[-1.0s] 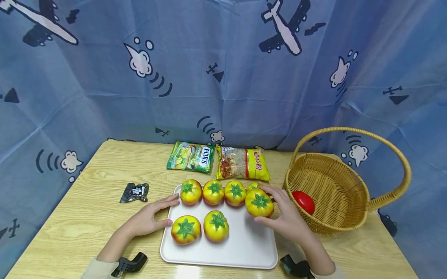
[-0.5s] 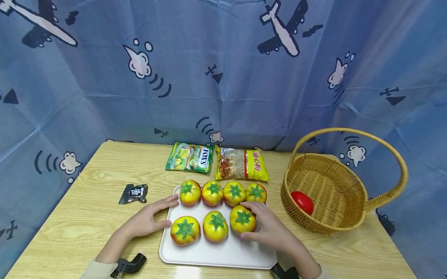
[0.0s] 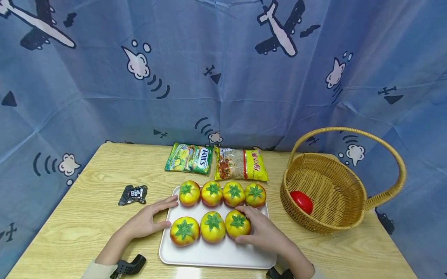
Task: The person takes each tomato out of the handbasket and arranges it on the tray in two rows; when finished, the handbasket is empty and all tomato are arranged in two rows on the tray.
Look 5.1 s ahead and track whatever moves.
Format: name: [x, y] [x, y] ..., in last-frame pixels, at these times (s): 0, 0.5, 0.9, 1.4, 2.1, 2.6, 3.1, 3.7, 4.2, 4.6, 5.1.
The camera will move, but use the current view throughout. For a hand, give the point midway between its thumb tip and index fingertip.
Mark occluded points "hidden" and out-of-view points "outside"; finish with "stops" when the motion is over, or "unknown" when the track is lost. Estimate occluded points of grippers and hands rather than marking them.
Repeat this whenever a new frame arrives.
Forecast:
yellow-red tomato with green top: [300, 203] [300, 203] [300, 203] [300, 203] [300, 203] [301, 201] [300, 199] [301, 196] [304, 194] [305, 190] [299, 192]
right hand: [242, 221] [243, 223] [244, 221] [249, 215] [288, 193] [304, 195] [303, 196] [305, 195] [309, 192] [309, 186] [302, 190]

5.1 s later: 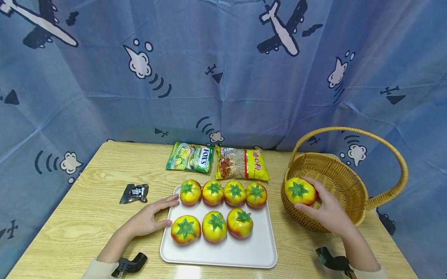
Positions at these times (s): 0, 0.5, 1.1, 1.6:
yellow-red tomato with green top: [300, 191] [284, 206] [269, 219] [263, 225]
right hand: [304, 190] [287, 204] [274, 216] [268, 223]

